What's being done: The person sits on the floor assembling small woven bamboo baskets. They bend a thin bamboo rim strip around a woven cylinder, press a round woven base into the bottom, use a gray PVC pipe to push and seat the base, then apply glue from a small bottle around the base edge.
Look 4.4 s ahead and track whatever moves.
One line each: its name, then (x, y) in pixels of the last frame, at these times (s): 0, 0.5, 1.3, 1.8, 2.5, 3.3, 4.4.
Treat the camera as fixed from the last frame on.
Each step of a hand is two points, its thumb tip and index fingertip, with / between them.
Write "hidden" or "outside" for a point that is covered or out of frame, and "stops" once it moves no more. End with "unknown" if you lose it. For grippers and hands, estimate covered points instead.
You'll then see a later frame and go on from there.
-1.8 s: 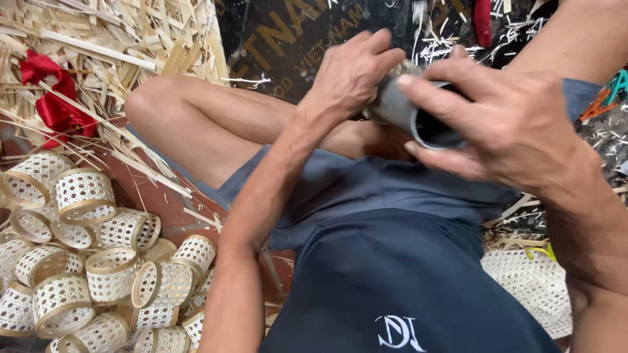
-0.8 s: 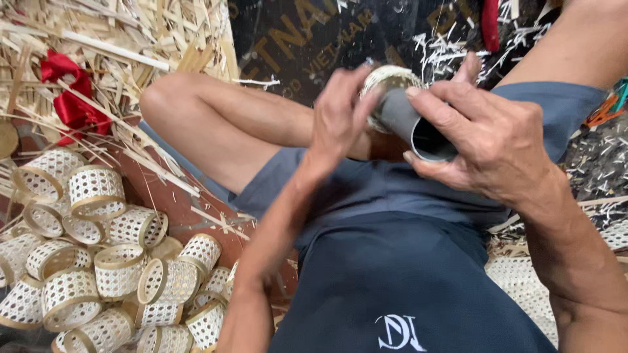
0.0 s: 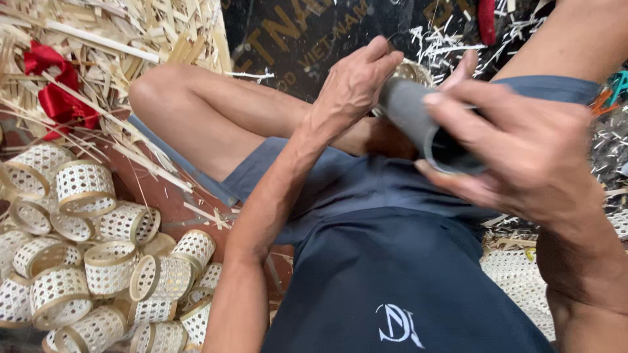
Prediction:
woven bamboo basket: (407, 76) (391, 79) (396, 86) (395, 85) (390, 97) (392, 76) (394, 90)
wide gray PVC pipe: (432, 123) (420, 111) (412, 124) (428, 133) (463, 131) (429, 98) (414, 132)
left hand: (385, 74)/(396, 61) (376, 88)/(373, 62) (397, 72)/(403, 59) (371, 90)/(378, 74) (375, 83)/(385, 68) (378, 71)/(381, 61) (386, 83)/(397, 64)
right hand: (423, 154)/(427, 99) (416, 144)/(433, 88) (407, 155)/(416, 98) (412, 158)/(410, 98) (462, 162)/(495, 92) (420, 140)/(421, 66) (401, 164)/(413, 100)

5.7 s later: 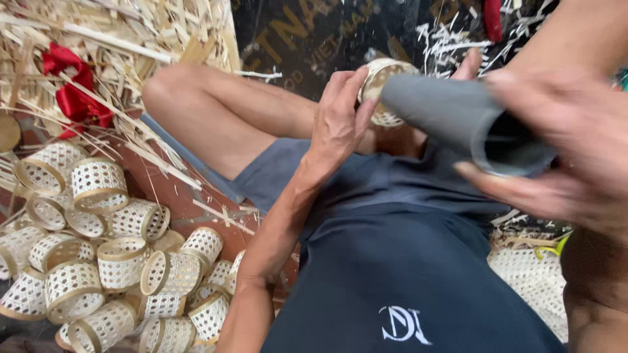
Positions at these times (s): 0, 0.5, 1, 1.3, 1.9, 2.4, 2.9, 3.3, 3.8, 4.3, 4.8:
woven bamboo basket: (386, 90) (371, 98) (316, 95) (322, 94) (329, 103) (330, 94) (326, 74) (321, 61) (333, 56) (345, 62) (334, 79)
wide gray PVC pipe: (463, 120) (483, 15) outside outside hidden hidden hidden hidden hidden hidden hidden
left hand: (373, 93)/(372, 69) (336, 89)/(337, 68) (267, 84)/(285, 63) (294, 80)/(317, 64) (302, 91)/(324, 76) (305, 83)/(326, 69) (310, 78)/(333, 60) (319, 73)/(341, 59) (321, 71)/(330, 58) (340, 87)/(359, 81) (322, 107)/(319, 84)
right hand: (462, 164)/(478, 99) (493, 6)/outside outside outside outside outside outside outside outside (381, 54)/(392, 22) (394, 52)/(384, 41)

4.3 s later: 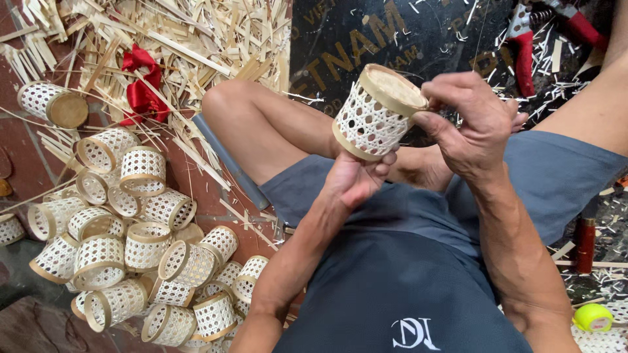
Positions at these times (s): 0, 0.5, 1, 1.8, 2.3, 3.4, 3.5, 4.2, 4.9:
woven bamboo basket: (379, 112) (366, 125) (404, 117) (398, 158) (405, 157) (420, 154) (422, 155) (420, 158) (430, 157)
left hand: (371, 131)/(389, 128) (351, 147)/(352, 125) (346, 135)/(347, 110) (389, 190)/(387, 187) (397, 192)/(391, 177) (402, 188)/(407, 184) (401, 189)/(408, 185) (402, 187)/(399, 180) (401, 176)/(399, 162)
right hand: (412, 113)/(426, 89) (424, 113)/(417, 101) (424, 110)/(424, 99) (407, 194)/(408, 185) (424, 190)/(430, 181) (432, 192)/(438, 187) (432, 191)/(437, 188) (429, 193)/(439, 181) (448, 171)/(463, 164)

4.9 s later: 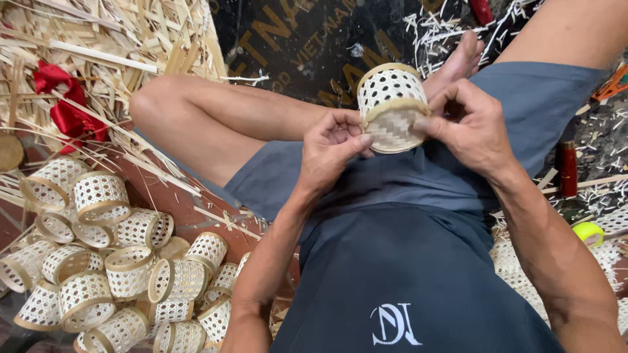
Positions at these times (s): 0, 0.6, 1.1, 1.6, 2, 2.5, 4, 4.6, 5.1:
woven bamboo basket: (394, 107) (384, 77) (381, 94) (419, 135) (437, 159) (442, 173) (390, 150) (333, 107) (392, 97)
left hand: (367, 134)/(363, 119) (344, 92)/(343, 63) (348, 105)/(341, 69) (380, 162)/(369, 94) (407, 190)/(370, 116) (408, 229)/(372, 139) (350, 187)/(350, 126) (295, 117)/(336, 84) (357, 101)/(393, 73)
right hand: (414, 118)/(429, 106) (397, 35)/(390, 29) (426, 37)/(398, 39) (446, 84)/(427, 77) (461, 111)/(431, 106) (463, 128)/(433, 123) (425, 160)/(408, 143) outside outside

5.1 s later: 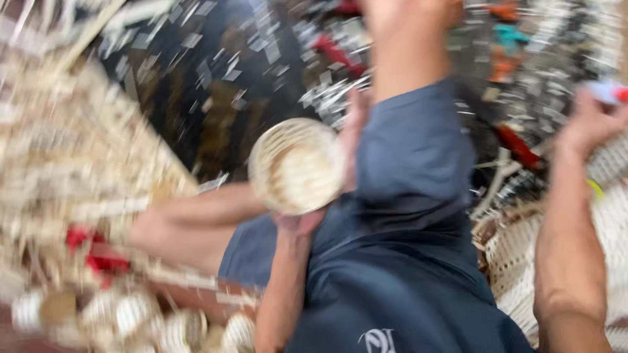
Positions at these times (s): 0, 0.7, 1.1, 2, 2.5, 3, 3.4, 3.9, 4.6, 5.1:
woven bamboo basket: (297, 167) (321, 190) (326, 209) (300, 221) (299, 231) (298, 235) (300, 239) (290, 243) (304, 245) (311, 208)
small glue bottle with red cap: (606, 93) (391, 174) (275, 201) (289, 207) (289, 218) (289, 229) (288, 238) (233, 254) (239, 237) (250, 207)
left hand: (264, 184)/(296, 146) (261, 197)/(306, 175) (270, 204)/(315, 188) (248, 242)/(288, 178) (259, 254)/(282, 186) (263, 259)/(280, 189) (256, 237)/(284, 184) (259, 226)/(302, 190) (269, 221)/(311, 194) (267, 216)/(306, 190)
right hand: (575, 63)/outside (379, 207)/(367, 179) (316, 202)/(291, 186) (310, 213)/(294, 194) (324, 226)/(309, 206) (335, 239)/(318, 218) (311, 251)/(293, 228) (261, 270)/(241, 246) (275, 246)/(251, 220) (286, 212)/(255, 187)

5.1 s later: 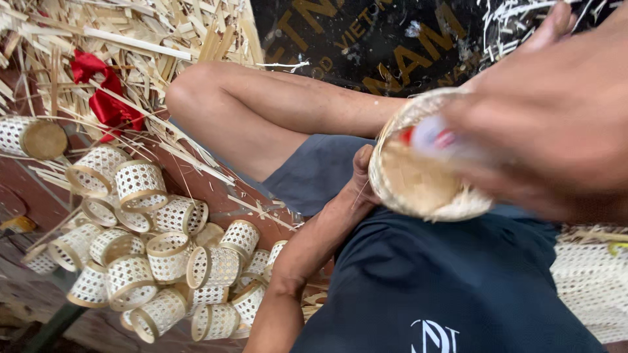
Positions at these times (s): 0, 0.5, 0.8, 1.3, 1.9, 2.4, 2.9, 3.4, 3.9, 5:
woven bamboo basket: (427, 159) (411, 60) (414, 52) (415, 70) (390, 59) (396, 61) (395, 63) (402, 69) (407, 67) (428, 70)
small glue bottle with red cap: (434, 137) (489, 121) (519, 112) (468, 134) (493, 112) (534, 91) (513, 89) (487, 93) (477, 89) (452, 119)
left hand: (365, 146)/(424, 133) (362, 115)/(421, 83) (363, 115)/(436, 99) (361, 132)/(435, 106) (356, 135)/(444, 80) (369, 125)/(449, 85) (350, 103)/(443, 66) (352, 99)/(436, 57) (348, 98)/(446, 51) (370, 103)/(462, 89)

